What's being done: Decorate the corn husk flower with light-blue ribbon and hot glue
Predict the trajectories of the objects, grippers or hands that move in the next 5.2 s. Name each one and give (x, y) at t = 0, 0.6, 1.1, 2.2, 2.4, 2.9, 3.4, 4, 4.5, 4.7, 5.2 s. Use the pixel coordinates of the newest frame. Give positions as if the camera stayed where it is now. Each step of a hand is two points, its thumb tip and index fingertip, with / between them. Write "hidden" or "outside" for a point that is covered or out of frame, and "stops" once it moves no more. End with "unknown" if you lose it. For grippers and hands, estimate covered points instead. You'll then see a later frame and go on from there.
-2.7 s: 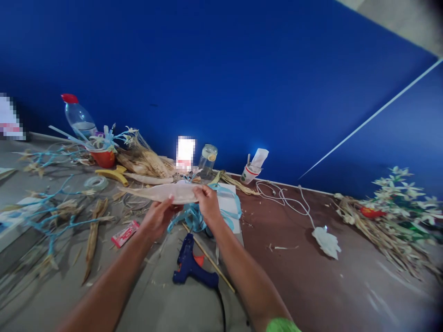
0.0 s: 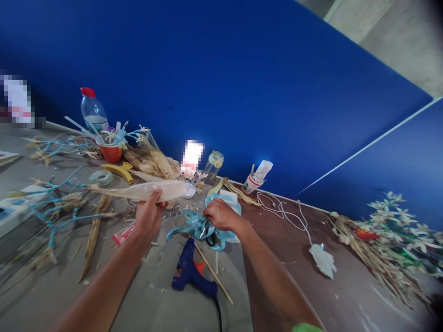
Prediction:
tangled light-blue ribbon: (201, 226) (202, 217) (201, 212) (202, 214) (203, 214) (201, 214) (204, 223) (200, 229) stops
small corn husk piece: hidden hidden hidden hidden hidden hidden (203, 206) (195, 215) (196, 214) (200, 212) (191, 206)
left hand: (163, 189)/(159, 191) (164, 189)/(160, 190) (167, 191)/(162, 191) (167, 190)/(164, 192) (168, 191)/(165, 192) (161, 187)/(167, 190) (191, 205)/(193, 202) (195, 213)/(193, 213) (195, 214)/(193, 205) (196, 213)/(194, 210) (192, 205)/(187, 207)
right hand: (209, 216)/(205, 218) (214, 206)/(208, 202) (207, 233)/(207, 225) (218, 215)/(218, 217) (220, 232)/(222, 233) (213, 212)/(211, 214) (205, 205)/(206, 208) (195, 207)/(200, 208) (196, 206)/(199, 208) (198, 204)/(199, 202) (196, 208)/(194, 204)

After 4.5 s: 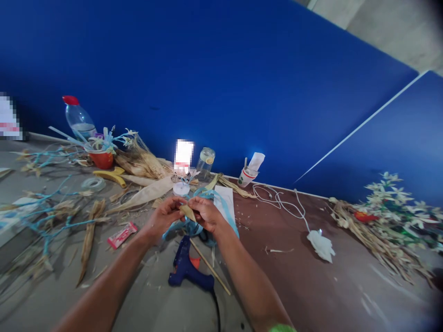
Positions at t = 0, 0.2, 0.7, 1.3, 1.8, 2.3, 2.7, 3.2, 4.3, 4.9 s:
tangled light-blue ribbon: (194, 227) (194, 227) (194, 227) (194, 227) (194, 227) (194, 227) (194, 227) (194, 227) (201, 216) (198, 221)
small corn husk piece: (188, 212) (192, 209) (183, 205) (187, 199) (183, 206) stops
left hand: (186, 212)/(185, 203) (187, 211)/(186, 208) (184, 204)/(179, 206) (182, 205)/(179, 204) (183, 207)/(178, 208) (184, 209)/(181, 211) stops
right hand: (187, 204)/(191, 205) (189, 202)/(191, 200) (188, 206)/(186, 203) (185, 207)/(188, 206) (184, 211)/(183, 212) (183, 212)/(186, 216) (187, 210)/(187, 214) (184, 212)/(188, 217) (209, 204)/(214, 210) (184, 210)/(183, 208)

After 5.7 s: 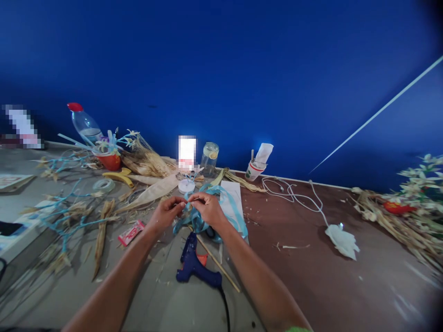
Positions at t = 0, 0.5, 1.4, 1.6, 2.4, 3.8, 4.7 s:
left hand: (186, 204)/(187, 204) (184, 215)/(182, 219) (182, 204)/(182, 205) (179, 202)/(180, 203) (173, 197)/(173, 200) (169, 219)/(169, 223) (192, 208)/(193, 200)
right hand: (193, 203)/(188, 203) (196, 201)/(191, 200) (197, 208)/(192, 210) (203, 206)/(195, 208) (205, 208)/(199, 211) (206, 194)/(203, 195) (197, 195)/(196, 194)

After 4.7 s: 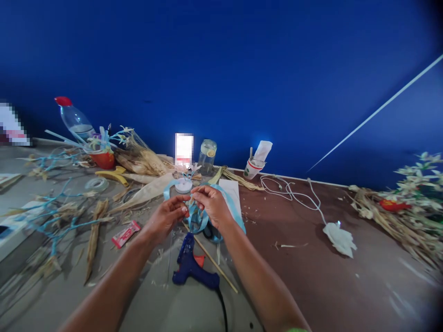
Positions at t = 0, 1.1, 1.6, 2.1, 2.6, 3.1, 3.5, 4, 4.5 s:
small corn husk piece: (190, 197) (188, 197) (172, 189) (188, 198) (181, 206) (164, 193) (163, 195) (177, 200) (179, 198)
left hand: (188, 208)/(190, 199) (186, 206)/(188, 202) (171, 196)/(171, 192) (183, 207)/(186, 203) (172, 205)/(175, 203) (164, 196)/(165, 189) (163, 195)/(166, 190) (171, 202)/(173, 198) (180, 218)/(181, 220)
right hand: (194, 195)/(192, 193) (190, 196)/(192, 191) (190, 193)/(188, 199) (195, 191)/(197, 196) (186, 206)/(190, 215) (177, 209)/(176, 210) (154, 265)/(154, 254) (184, 207)/(182, 205) (195, 200)/(189, 198)

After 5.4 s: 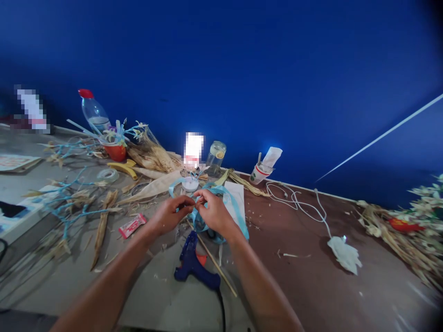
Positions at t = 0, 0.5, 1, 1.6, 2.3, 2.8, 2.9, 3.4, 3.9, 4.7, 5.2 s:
small corn husk piece: (195, 201) (195, 199) (192, 196) (190, 194) (192, 199) (189, 202) (189, 201) (192, 202) (188, 196) (193, 197) (191, 197)
left hand: (193, 207)/(195, 205) (190, 206)/(192, 206) (188, 204)/(189, 202) (190, 201)/(191, 202) (189, 204)/(186, 209) (191, 202)/(184, 208) (189, 200)/(185, 207) (192, 204)/(186, 210) (187, 200)/(184, 205) (191, 204)/(191, 200) (191, 200)/(190, 204)
right hand: (199, 203)/(192, 194) (199, 200)/(193, 191) (191, 207)/(188, 199) (190, 197)/(187, 196) (196, 195)/(195, 200) (202, 191)/(200, 195) (204, 189)/(200, 194) (197, 198)/(196, 201) (208, 190)/(208, 193) (197, 193)/(199, 202) (194, 196)/(195, 200)

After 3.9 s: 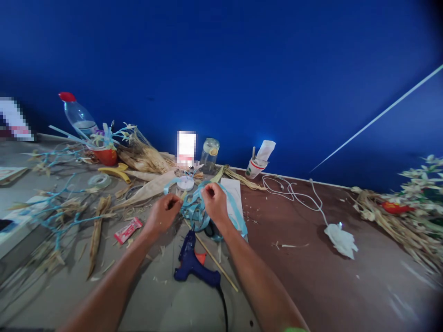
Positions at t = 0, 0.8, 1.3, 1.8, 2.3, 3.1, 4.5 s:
small corn husk piece: (183, 197) (188, 198) (186, 199) (190, 204) (184, 201) (186, 203) (173, 193)
left hand: (182, 201)/(180, 207) (186, 205)/(187, 202) (186, 202)/(186, 205) (188, 206)/(189, 210) (183, 203)/(184, 208) (188, 206)/(189, 210) (175, 195)/(171, 195)
right hand: (203, 190)/(203, 193) (192, 194)/(194, 203) (189, 197)/(190, 201) (192, 199)/(197, 202) (209, 185)/(216, 189) (187, 201)/(187, 201) (204, 225)/(201, 230)

